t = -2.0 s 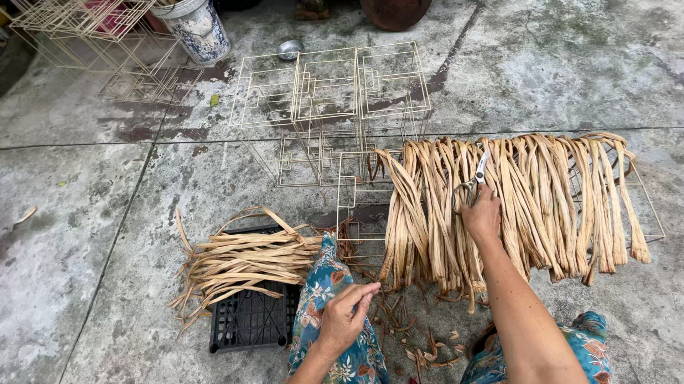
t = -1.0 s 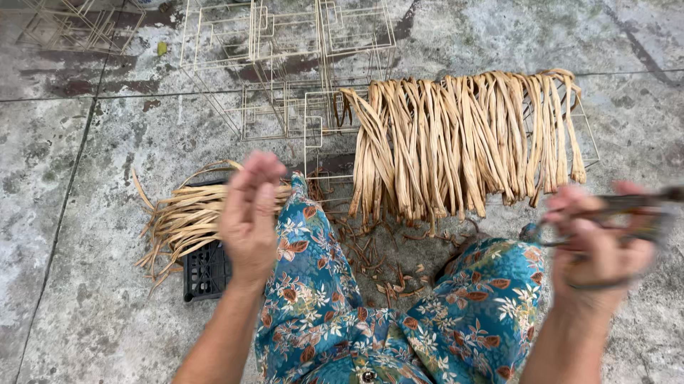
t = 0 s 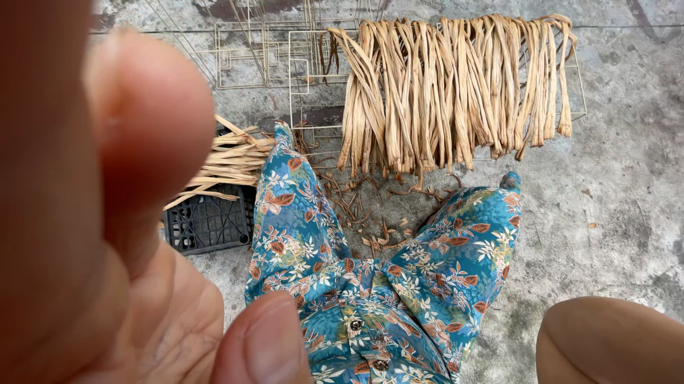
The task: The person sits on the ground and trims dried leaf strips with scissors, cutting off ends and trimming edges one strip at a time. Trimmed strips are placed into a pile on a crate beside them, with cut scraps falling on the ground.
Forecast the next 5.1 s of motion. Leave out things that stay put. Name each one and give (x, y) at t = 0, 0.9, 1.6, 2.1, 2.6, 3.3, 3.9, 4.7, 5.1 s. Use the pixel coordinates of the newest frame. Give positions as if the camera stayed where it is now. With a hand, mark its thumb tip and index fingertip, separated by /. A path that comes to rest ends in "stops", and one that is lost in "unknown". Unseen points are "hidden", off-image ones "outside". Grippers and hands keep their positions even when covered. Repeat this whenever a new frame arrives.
large metal scissors: hidden (444, 162) (444, 164) (447, 155) (445, 164) (397, 265) (382, 268) (399, 246) (506, 258)
dried tan leaf strip: hidden hidden (410, 115) (407, 172) (386, 220) (351, 303) (346, 305) (354, 307) (371, 257)
left hand: (178, 197)/(128, 138) (371, 144)/(376, 140) (396, 154)/(403, 154) (418, 246)/(423, 241) unknown
right hand: (680, 305)/outside (428, 173)/(433, 161) (430, 169)/(436, 159) (433, 160)/(437, 151) (434, 171)/(434, 160) (374, 296)/(396, 238) (361, 300)/(384, 245) (373, 278)/(392, 240) (445, 275)/(463, 245)

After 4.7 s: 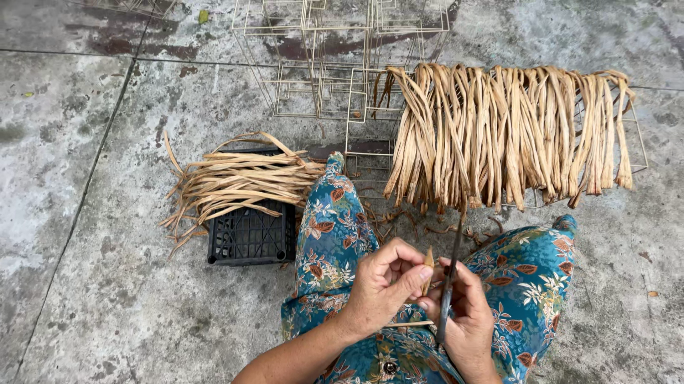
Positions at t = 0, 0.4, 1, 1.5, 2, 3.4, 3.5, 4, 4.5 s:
large metal scissors: (451, 272) (575, 294) (568, 328) (503, 313) (487, 299) (404, 238) (421, 229) (473, 218) (472, 218)
dried tan leaf strip: (406, 324) (421, 279) (427, 285) (377, 336) (378, 314) (352, 209) (335, 207) (222, 154) (264, 174)
left hand: (428, 271)/(423, 269) (436, 304)/(449, 321) (311, 207)/(326, 193) (404, 272)/(417, 263) (412, 286)/(423, 276) (368, 224)/(375, 217) (337, 206)/(346, 198) (191, 148)/(187, 135) (251, 157)/(232, 152)
right hand: (421, 302)/(443, 265) (502, 307)/(524, 277) (545, 355)/(543, 326) (489, 340)/(500, 294) (471, 325)/(475, 288) (396, 254)/(400, 229) (411, 242)/(415, 223) (459, 228)/(464, 217) (458, 226)/(461, 217)

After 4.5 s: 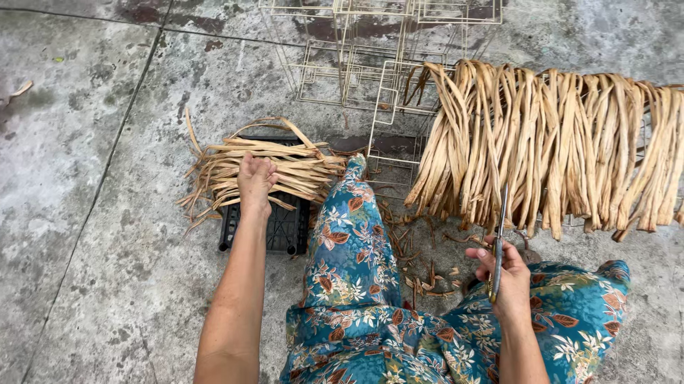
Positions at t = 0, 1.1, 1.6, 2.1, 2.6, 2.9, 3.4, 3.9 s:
large metal scissors: (499, 243) hidden hidden hidden outside (532, 257) (509, 241) (525, 239)
left hand: (267, 153)/(248, 145) (309, 220)/(251, 140) (321, 269)/(279, 217) (333, 285)/(311, 252) (416, 157)/(440, 112) (439, 167)/(452, 152) (468, 157)/(457, 160) (469, 147)/(464, 153)
right hand: (482, 250)/(487, 239) outside unknown

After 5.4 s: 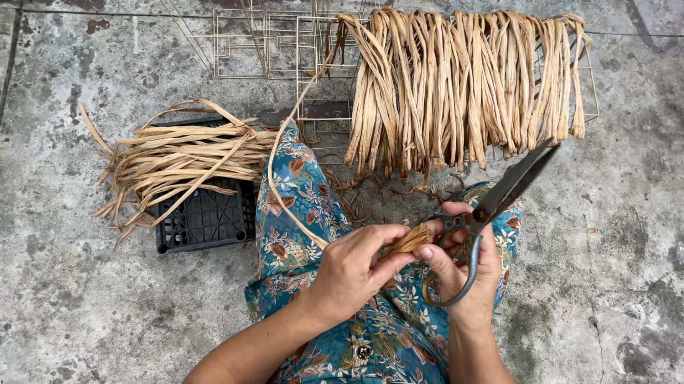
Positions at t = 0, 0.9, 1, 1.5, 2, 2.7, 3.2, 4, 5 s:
large metal scissors: (479, 217) (404, 245) (402, 246) (403, 249) (418, 242) (563, 240) (466, 240) (427, 239) (380, 229)
dried tan leaf strip: (294, 219) (279, 247) (278, 248) (277, 259) (274, 267) (399, 248) (314, 279) (314, 277) (262, 200)
left hand: (412, 260)/(402, 233) (384, 232)/(376, 226) (384, 230)/(375, 225) (387, 232)/(379, 227) (394, 239)/(389, 232) (282, 197)/(292, 189) (303, 205)/(314, 205) (338, 234)/(339, 228) (222, 193)/(236, 183)
right hand: (420, 245)/(450, 207) (374, 277)/(409, 220) (371, 279)/(408, 222) (375, 275)/(403, 234) (388, 263)/(405, 233) (522, 249)/(537, 232) (447, 262)/(460, 232) (412, 266)/(414, 236) (370, 253)/(371, 226)

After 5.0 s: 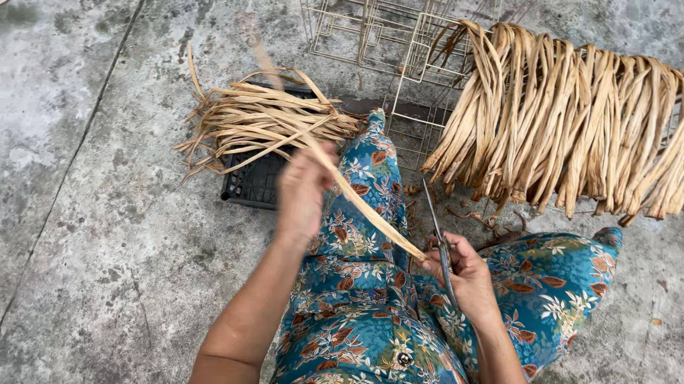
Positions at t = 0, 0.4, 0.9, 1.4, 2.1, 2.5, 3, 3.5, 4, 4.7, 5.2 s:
large metal scissors: (442, 245) (447, 230) (470, 232) (475, 230) (466, 229) (470, 229) (480, 228) (457, 228) (502, 227) (566, 320) (578, 309)
dried tan leaf strip: (340, 181) (338, 172) (241, 102) (279, 114) hidden hidden hidden hidden hidden hidden hidden
dried tan leaf strip: hidden hidden hidden hidden (479, 89) (462, 91) (409, 80) (391, 145) (377, 201) (426, 302) (411, 314)
left hand: (312, 165)/(327, 159) (376, 199)/(387, 192) (249, 103)/(245, 97) (399, 129)/(402, 122) (491, 111)/(471, 107) (473, 92)/(468, 93) (413, 80)/(419, 78) (386, 122)/(396, 123) (371, 200)/(377, 201) outside unknown
right hand: (425, 265)/(433, 239) (433, 245)/(442, 221) (455, 241)/(461, 225) (458, 235)/(464, 226) (453, 233)/(460, 224) (458, 233)/(463, 224) (469, 232)/(468, 222) (450, 226)/(445, 220) (470, 243)/(483, 217) (551, 375)/(534, 333) (535, 353)/(533, 295)

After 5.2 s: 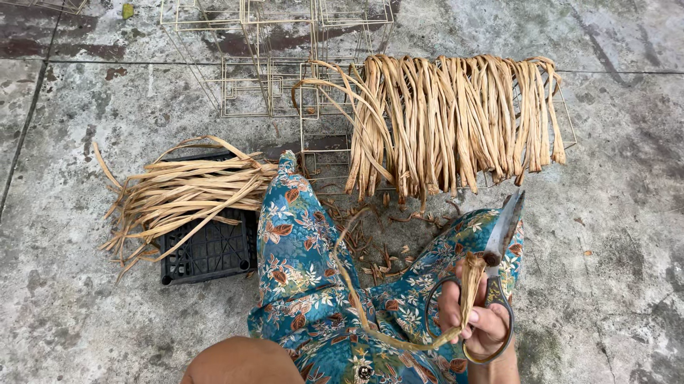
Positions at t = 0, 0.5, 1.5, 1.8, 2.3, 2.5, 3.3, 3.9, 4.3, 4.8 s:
large metal scissors: (492, 265) (474, 258) (451, 255) (450, 246) (450, 234) (430, 288) (416, 285) (418, 291) (426, 280) (529, 260)
dried tan leaf strip: (367, 325) (390, 327) (386, 257) (392, 278) (396, 286) (382, 279) (395, 290) (388, 292) (389, 294) (442, 294)
right hand: (473, 316)/(458, 267) (442, 295)/(438, 270) (412, 276)/(436, 243) (413, 264)/(434, 233) (419, 260)/(432, 225) (405, 299)/(416, 245) (394, 311)/(407, 266) (397, 311)/(403, 278) (399, 302)/(408, 274) (481, 286)/(489, 261)

